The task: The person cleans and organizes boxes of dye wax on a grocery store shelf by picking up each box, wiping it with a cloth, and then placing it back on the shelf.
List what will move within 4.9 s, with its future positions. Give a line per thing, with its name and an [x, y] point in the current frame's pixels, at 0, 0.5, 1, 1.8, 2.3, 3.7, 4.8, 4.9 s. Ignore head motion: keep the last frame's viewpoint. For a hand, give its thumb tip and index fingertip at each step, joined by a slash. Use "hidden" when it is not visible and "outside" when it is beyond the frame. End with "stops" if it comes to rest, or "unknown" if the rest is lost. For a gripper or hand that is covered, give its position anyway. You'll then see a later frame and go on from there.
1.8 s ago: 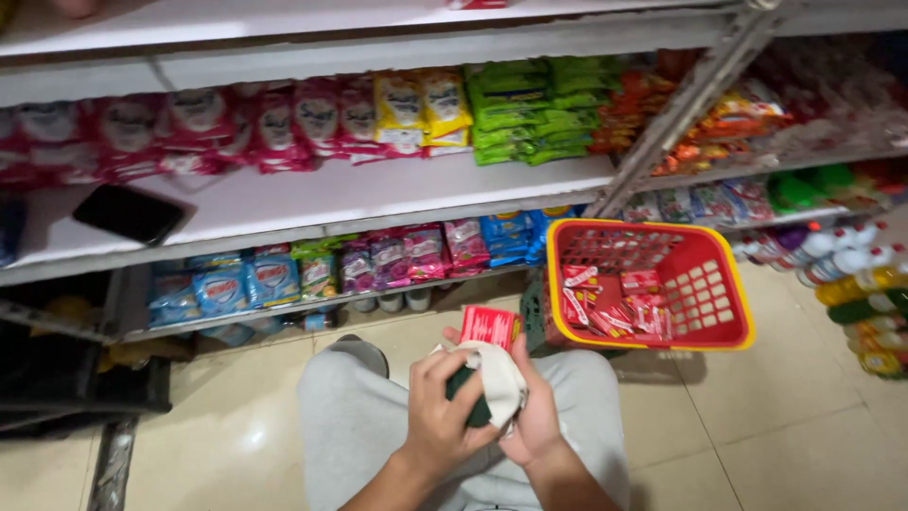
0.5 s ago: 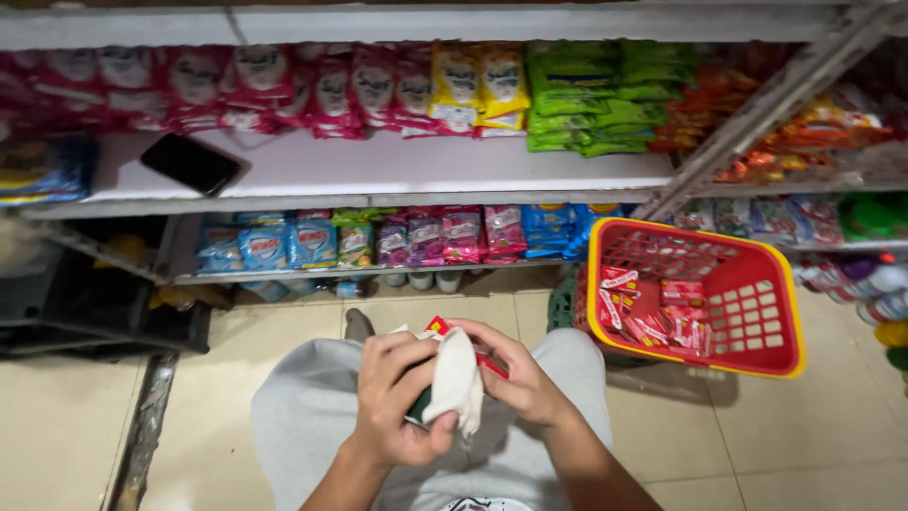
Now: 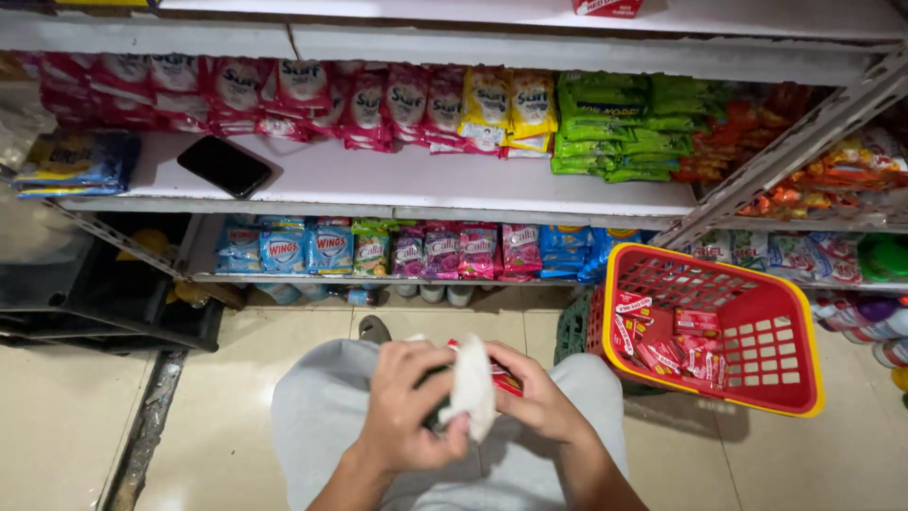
white cloth with green scouring pad: [468, 387] [463, 363] [516, 365] [503, 338] [523, 337] [518, 360] [488, 379] [493, 383]
red dye wax box: [497, 373] [502, 380] [551, 387] [539, 369] [549, 387] [558, 375] [545, 344] [573, 321]
left hand: [461, 413]/[457, 372] [467, 388]/[457, 346] [526, 400]/[512, 349] [522, 355]/[511, 315] [533, 355]/[528, 310] [515, 360]/[523, 327] [490, 316]/[520, 311] [490, 322]/[520, 318]
right hand: [489, 396]/[468, 348] [509, 378]/[500, 336] [574, 364]/[546, 333] [556, 330]/[519, 300] [591, 339]/[533, 291] [556, 398]/[546, 313] [592, 356]/[563, 299] [612, 341]/[594, 282]

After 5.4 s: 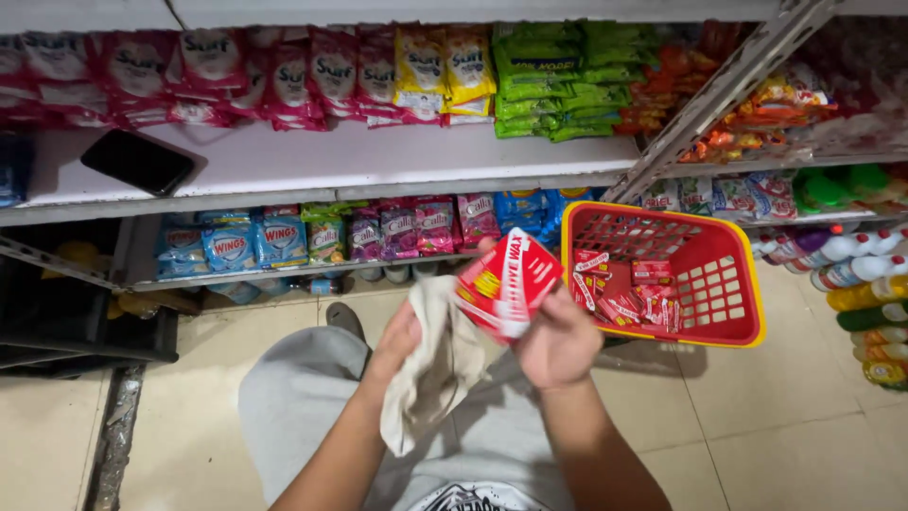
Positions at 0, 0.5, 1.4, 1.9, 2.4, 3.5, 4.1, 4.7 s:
white cloth with green scouring pad: [433, 362] [405, 356] hidden hidden [442, 350] [522, 389] [492, 384] [429, 357]
red dye wax box: [508, 284] [453, 269] outside outside hidden hidden hidden hidden
red dye wax box: hidden hidden hidden hidden hidden [582, 329] [560, 334] [407, 321]
left hand: [416, 320]/[451, 281] [405, 296]/[417, 246] unknown
right hand: [550, 297]/[517, 241] [487, 303]/[484, 253] outside outside outside [577, 344]/[589, 337] [578, 343]/[586, 323] [454, 321]/[423, 325]

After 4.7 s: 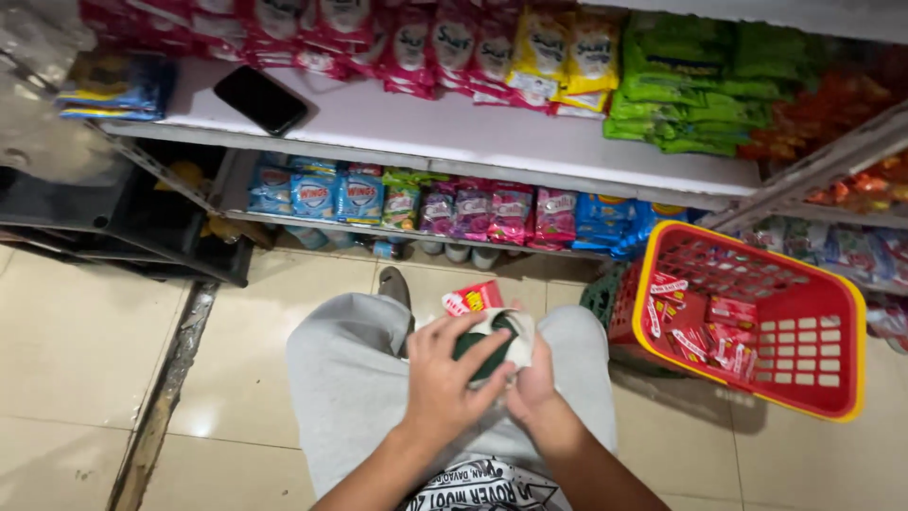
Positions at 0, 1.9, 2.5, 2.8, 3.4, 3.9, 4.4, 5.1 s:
white cloth with green scouring pad: [494, 348] [529, 376] [526, 352] [488, 311] [486, 347] [527, 330] [523, 353] [514, 326]
red dye wax box: [474, 302] [526, 333] [519, 349] [515, 358] [578, 273] [545, 293] [536, 299] [542, 353]
right hand: [524, 313]/[489, 310] [566, 364]/[535, 335] [541, 343]/[515, 330] [543, 322]/[493, 307] [615, 275]/[586, 241] [566, 317]/[547, 272] [568, 314]/[548, 271] [565, 335]/[533, 298]

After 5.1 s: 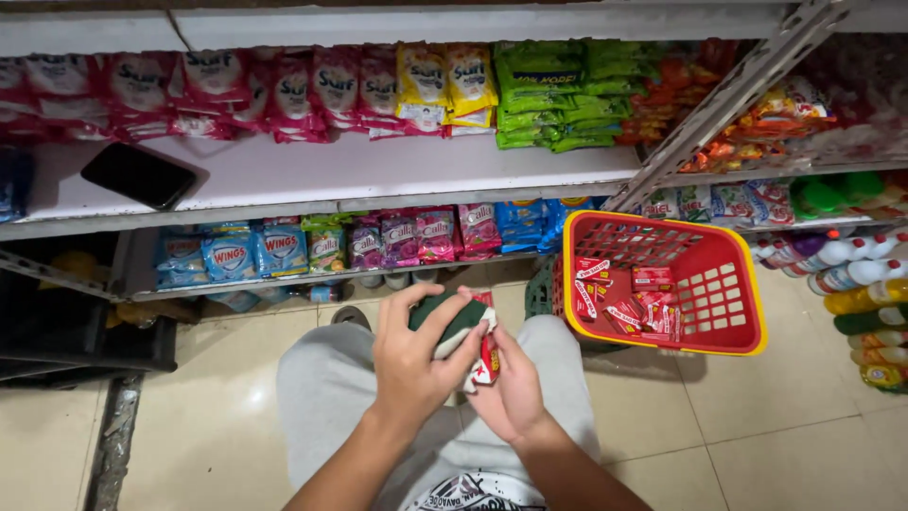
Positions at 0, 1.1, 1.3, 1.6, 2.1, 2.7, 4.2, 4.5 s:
white cloth with green scouring pad: [451, 324] [445, 339] [433, 337] [473, 359] [487, 368] [489, 348] [438, 330] [430, 347]
red dye wax box: [484, 345] [449, 307] [467, 316] [469, 306] [490, 309] [499, 292] [461, 286] [447, 289]
left hand: [480, 331]/[464, 299] [467, 346]/[456, 314] [459, 340]/[444, 309] [495, 371]/[487, 337] [510, 378]/[500, 344] [509, 357]/[498, 324] [465, 341]/[447, 307] [453, 351]/[434, 320]
right hand: [501, 323]/[466, 297] [484, 327]/[449, 304] [497, 309]/[461, 280] [506, 311]/[463, 291] [529, 307]/[492, 278] [537, 295]/[497, 270] [518, 331]/[485, 269] [513, 333]/[471, 265]

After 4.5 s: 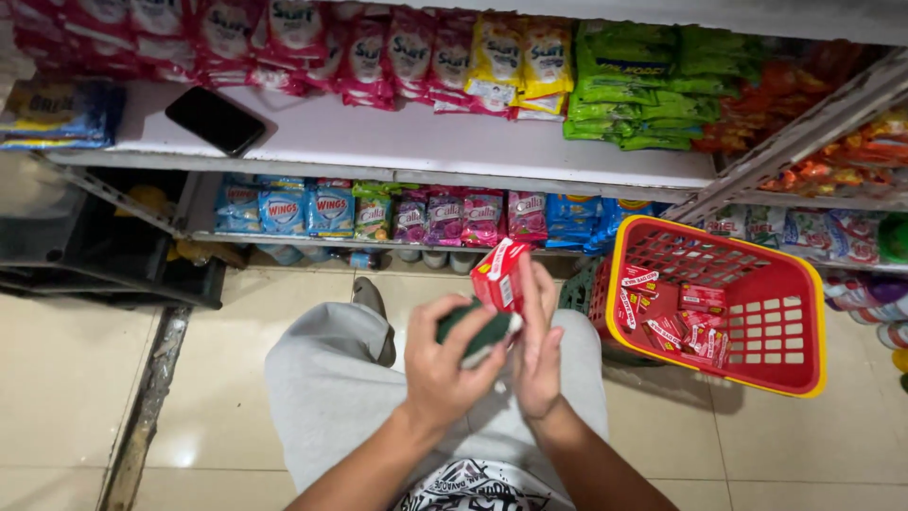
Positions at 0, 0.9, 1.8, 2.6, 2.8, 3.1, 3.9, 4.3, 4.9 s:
white cloth with green scouring pad: [477, 332] [493, 323] [481, 359] [511, 316] [514, 321] [511, 368] [490, 340] [498, 325] [471, 332]
red dye wax box: [502, 277] [547, 305] [513, 292] [535, 310] [542, 311] [536, 298] [534, 306] [533, 322] [514, 301]
left hand: [498, 340]/[486, 307] [516, 314]/[504, 275] [498, 353]/[482, 318] [532, 324]/[524, 288] [533, 318]/[520, 283] [527, 355]/[519, 321] [514, 338]/[511, 301] [520, 319]/[513, 286] [488, 325]/[479, 291]
right hand: [567, 332]/[529, 256] [589, 287]/[548, 264] [549, 292]/[535, 263] [560, 319]/[526, 286] [574, 308]/[528, 282] [570, 294]/[520, 275] [515, 346]/[541, 256] [512, 351]/[537, 268] [491, 331]/[510, 257]

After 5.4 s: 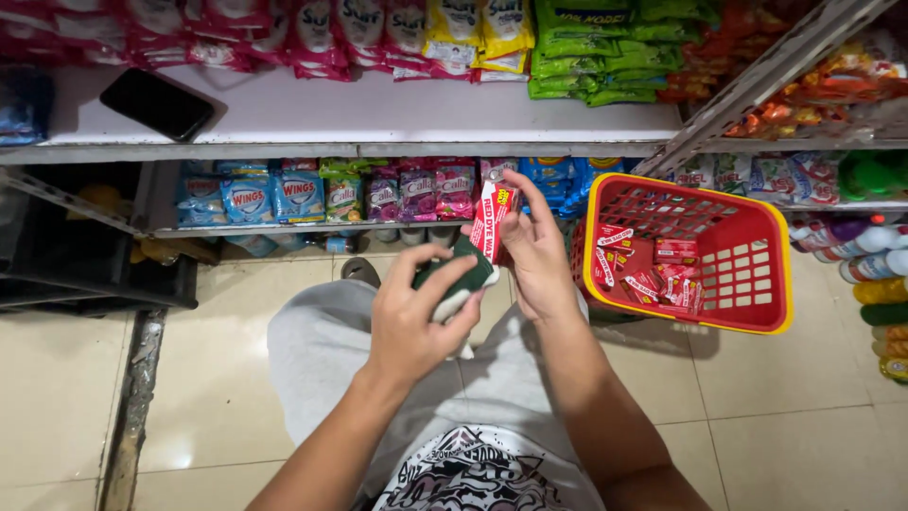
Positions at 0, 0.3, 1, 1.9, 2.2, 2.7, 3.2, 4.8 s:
white cloth with green scouring pad: [457, 278] [447, 262] [442, 284] [502, 277] [497, 298] [477, 299] [463, 328] [437, 260]
red dye wax box: [492, 220] [473, 242] [477, 213] [542, 229] [545, 248] [530, 258] [499, 271] outside
left hand: [474, 293]/[467, 256] [465, 264]/[454, 228] [464, 299]/[454, 270] [516, 313]/[522, 274] [505, 325]/[509, 290] [491, 288]/[479, 255] [447, 263]/[492, 253] [439, 280]/[420, 234]
right hand: [509, 219]/[505, 175] [485, 232]/[483, 199] [513, 207]/[496, 201] [563, 225]/[534, 205] [581, 233]/[531, 185] [574, 224]/[516, 188] [476, 333]/[494, 255] outside

